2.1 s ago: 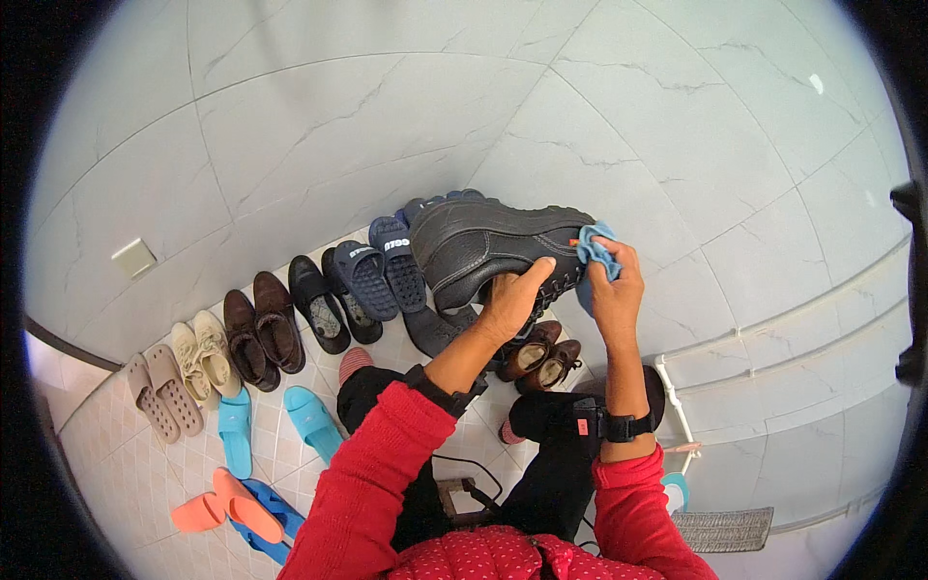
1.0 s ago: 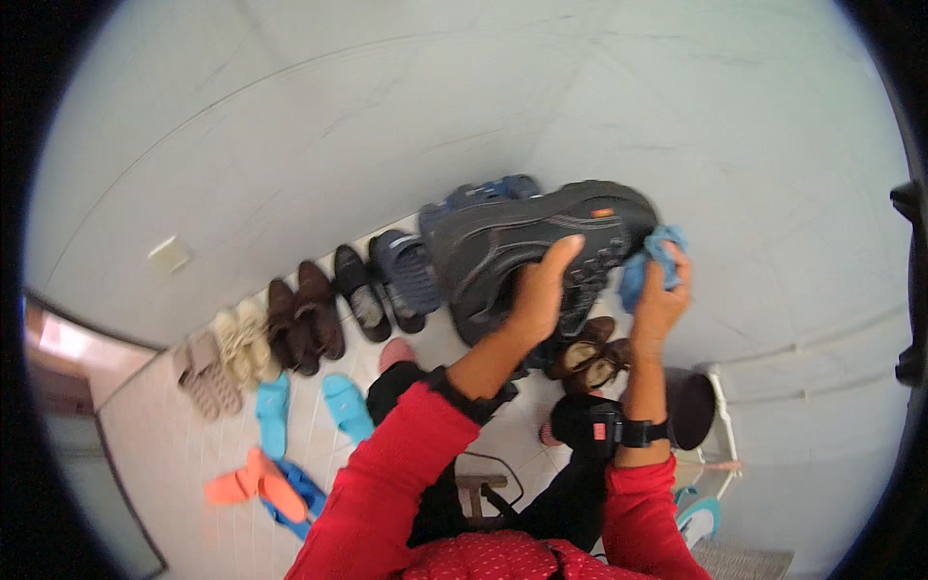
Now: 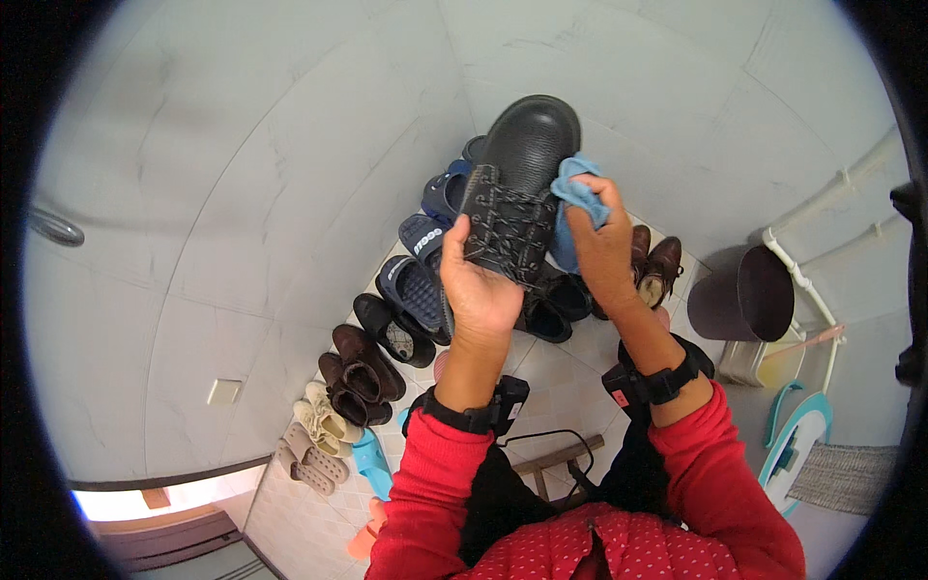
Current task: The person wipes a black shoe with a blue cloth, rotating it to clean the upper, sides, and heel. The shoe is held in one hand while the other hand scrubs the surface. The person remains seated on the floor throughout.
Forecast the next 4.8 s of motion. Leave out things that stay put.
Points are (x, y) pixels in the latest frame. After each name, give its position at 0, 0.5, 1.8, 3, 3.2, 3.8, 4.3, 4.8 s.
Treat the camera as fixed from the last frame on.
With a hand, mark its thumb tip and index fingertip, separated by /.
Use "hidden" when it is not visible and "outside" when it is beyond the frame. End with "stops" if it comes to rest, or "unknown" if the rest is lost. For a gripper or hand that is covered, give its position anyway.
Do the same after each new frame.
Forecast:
black leather lace-up shoe: (515, 196) (495, 192) (527, 227) (553, 222) (548, 224) (549, 226) (517, 232) (492, 221)
blue cloth: (576, 203) (545, 226) (557, 216) (635, 171) (616, 176) (612, 179) (549, 225) (517, 286)
left hand: (459, 215)/(489, 193) (434, 213)/(465, 193) (489, 221)/(505, 203) (553, 259)/(554, 237) (559, 264)/(561, 246) (528, 242)/(529, 222) (480, 219)/(492, 205) (455, 215)/(469, 200)
right hand: (569, 205)/(572, 186) (543, 234)/(547, 215) (560, 239)/(560, 216) (630, 193)/(634, 159) (617, 202)/(611, 173) (610, 196)/(609, 170) (554, 243)/(549, 220) (532, 303)/(518, 292)

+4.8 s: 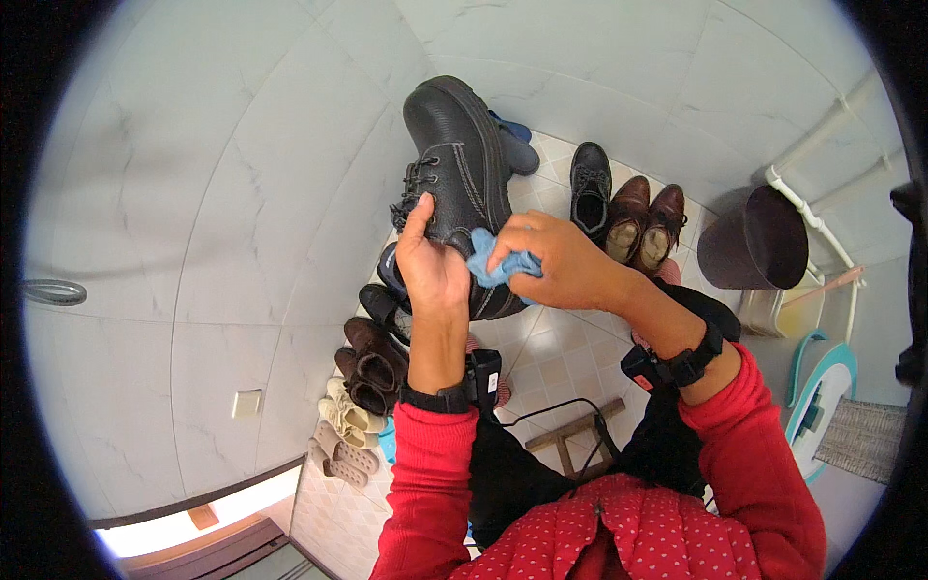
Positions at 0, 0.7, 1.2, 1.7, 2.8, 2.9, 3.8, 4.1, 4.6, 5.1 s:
black leather lace-up shoe: (464, 196) (479, 202) (487, 196) (489, 198) (466, 199) (467, 198) (477, 171) (481, 171) (490, 177) (471, 200)
blue cloth: (497, 261) (508, 204) (519, 195) (514, 206) (530, 292) (529, 244) (573, 158) (558, 180) (601, 161) (604, 152)
left hand: (423, 197)/(437, 179) (432, 199)/(449, 178) (446, 201)/(457, 179) (448, 200)/(460, 184) (406, 201)/(425, 180) (407, 201)/(423, 179) (408, 196)/(449, 167) (407, 200)/(445, 170) (458, 202)/(478, 181) (502, 215)/(496, 195)
right hand: (516, 277)/(499, 267) (524, 224)/(507, 206) (534, 210)/(519, 188) (528, 223)/(510, 201) (548, 302)/(520, 299) (538, 250)/(515, 233) (577, 156)/(570, 130) (562, 173)/(558, 152) (603, 132)/(602, 119) (604, 135)/(607, 118)

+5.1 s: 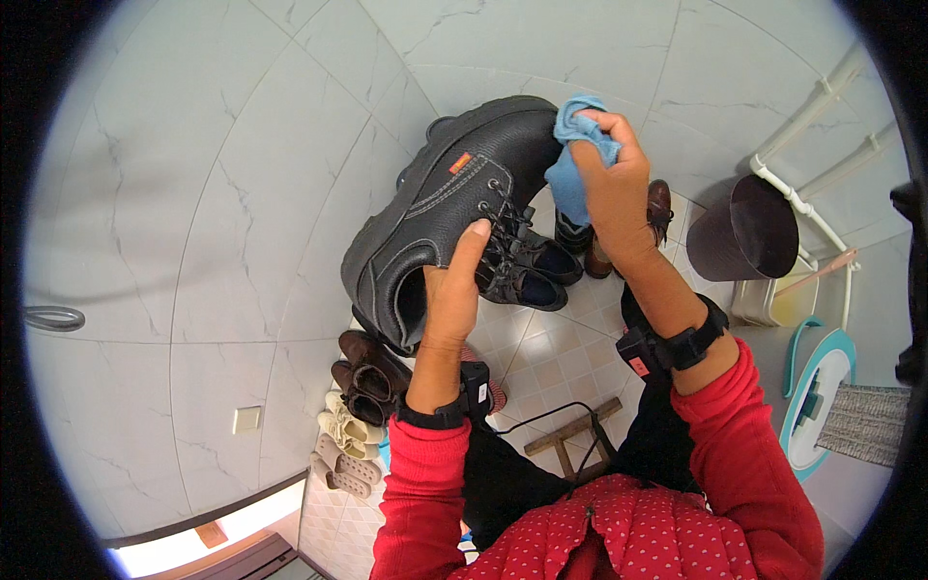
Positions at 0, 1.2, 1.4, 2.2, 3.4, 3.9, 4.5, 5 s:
black leather lace-up shoe: (447, 210) (455, 253) (452, 264) (481, 246) (443, 242) (439, 243) (433, 239) (429, 238)
blue cloth: (577, 154) (498, 196) (485, 231) (504, 229) (509, 191) (532, 172) (561, 166) (526, 180)
left hand: (477, 224)/(473, 204) (548, 268)/(534, 244) (552, 269)/(546, 234) (575, 264)/(574, 234) (521, 256)/(515, 242) (517, 245)/(507, 240) (502, 238)/(484, 216) (486, 233)/(470, 211)
right hand: (576, 137)/(578, 119) (512, 220)/(488, 184) (514, 247)/(476, 227) (520, 241)/(496, 230) (528, 203)/(504, 189) (544, 185)/(528, 158) (571, 175)/(566, 150) (540, 189)/(532, 164)

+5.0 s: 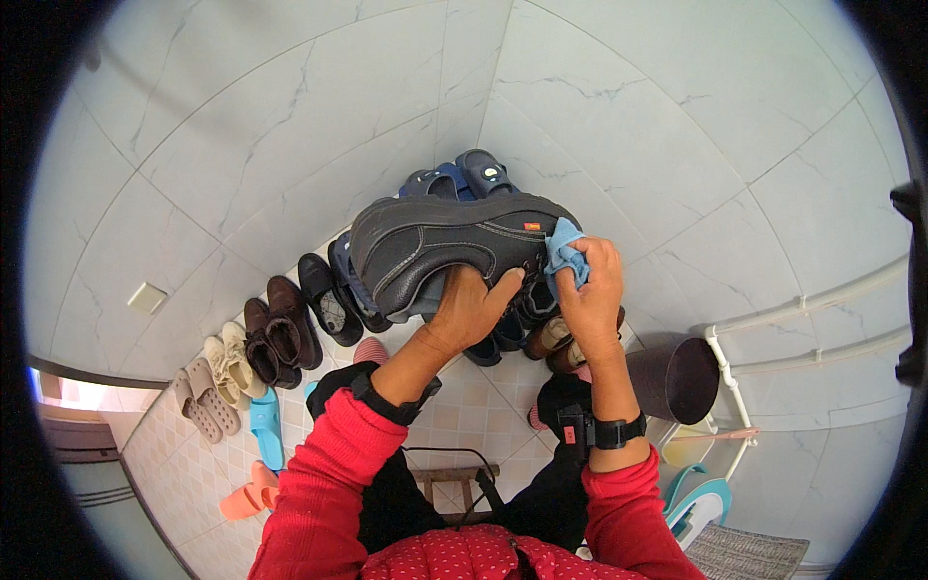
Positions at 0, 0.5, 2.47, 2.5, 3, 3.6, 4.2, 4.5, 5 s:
black leather lace-up shoe: (464, 249) (470, 248) (492, 255) (492, 255) (498, 235) (502, 223) (503, 238) (498, 246) (477, 262)
blue cloth: (564, 254) (555, 252) (601, 252) (600, 252) (550, 274) (510, 307) (574, 277) (596, 271) (586, 264)
left hand: (518, 275)/(509, 249) (513, 256)/(507, 234) (508, 245)/(517, 233) (506, 244)/(515, 233) (464, 218)/(490, 215) (452, 212)/(480, 208) (484, 228)/(504, 226) (504, 243)/(508, 225) (537, 291)/(535, 265)
right hand: (569, 266)/(576, 245) (557, 270)/(567, 249) (598, 252)/(609, 238) (600, 251)/(611, 239) (555, 251)/(557, 248) (517, 274)/(515, 265) (591, 249)/(589, 241) (616, 246)/(616, 244) (589, 248)/(593, 240)

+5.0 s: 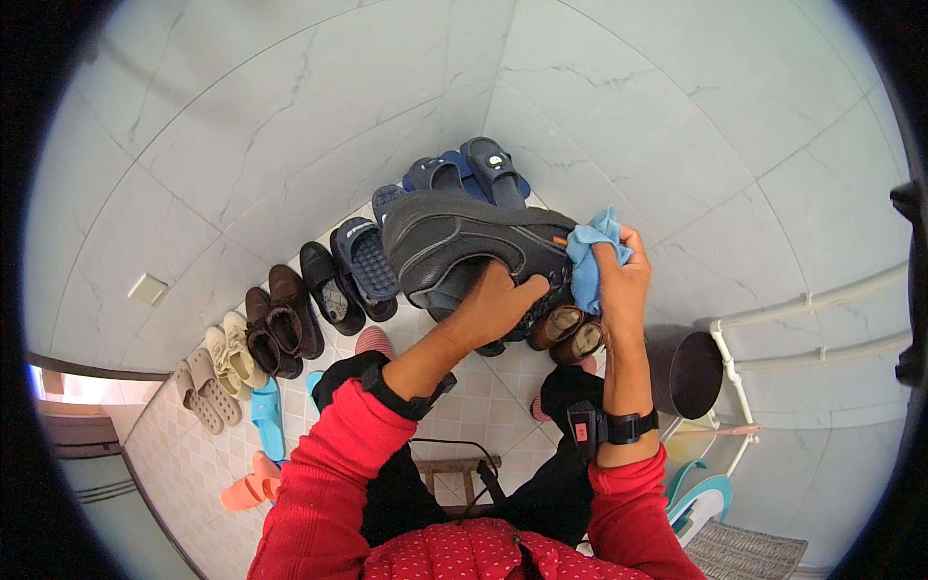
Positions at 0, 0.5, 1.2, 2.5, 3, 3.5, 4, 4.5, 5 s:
black leather lace-up shoe: (481, 249) (492, 263) (486, 265) (535, 235) (547, 229) (554, 256) (500, 265) (489, 239) (481, 232)
blue cloth: (593, 254) (591, 248) (551, 259) (602, 231) (580, 254) (598, 221) (526, 261) (573, 259) (509, 273)
left hand: (543, 280)/(541, 254) (548, 318)/(536, 306) (534, 315)/(515, 316) (501, 231)/(517, 223) (545, 269)/(543, 230) (561, 259)/(560, 239) (496, 216)/(507, 219) (468, 189)/(484, 185) (468, 192)/(482, 190)
right hand: (597, 237)/(600, 230) (593, 245)/(601, 227) (552, 271)/(553, 254) (609, 232)/(613, 226) (591, 235)/(586, 233) (590, 235)/(606, 225) (524, 281)/(536, 261) (574, 264)/(574, 252) (505, 296)/(512, 269)

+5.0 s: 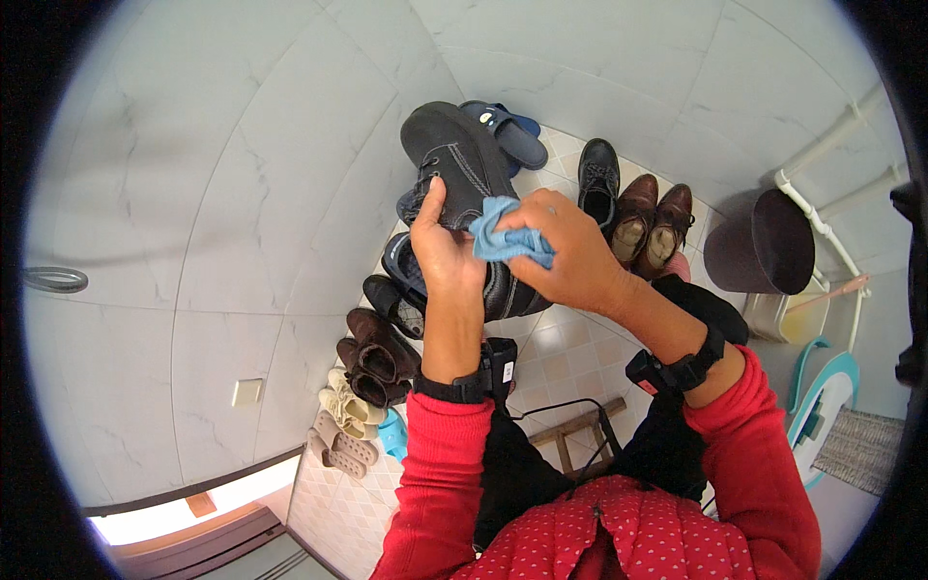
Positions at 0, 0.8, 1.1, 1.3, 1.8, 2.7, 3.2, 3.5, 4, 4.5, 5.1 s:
black leather lace-up shoe: (470, 206) (509, 209) (555, 206) (565, 212) (559, 209) (554, 209) (521, 206) (489, 202) (514, 213) (490, 201) (503, 204)
blue cloth: (506, 235) (534, 189) (613, 123) (617, 119) (612, 124) (604, 133) (553, 180) (525, 226) (545, 186) (553, 276) (535, 239)
left hand: (434, 179)/(449, 166) (483, 195)/(484, 177) (552, 225)/(545, 193) (575, 239)/(569, 210) (580, 249)/(580, 235) (562, 233)/(552, 200) (490, 189)/(493, 173) (456, 185)/(461, 168) (479, 188)/(488, 174) (459, 185)/(466, 168) (475, 188)/(483, 175)
right hand: (514, 259)/(506, 230) (540, 200)/(540, 172) (617, 132)/(623, 108) (619, 134)/(621, 104) (616, 140)/(616, 113) (609, 145)/(611, 118) (556, 193)/(559, 167) (533, 245)/(526, 219) (548, 198)/(549, 169) (561, 279)/(540, 256) (538, 254)/(525, 229)

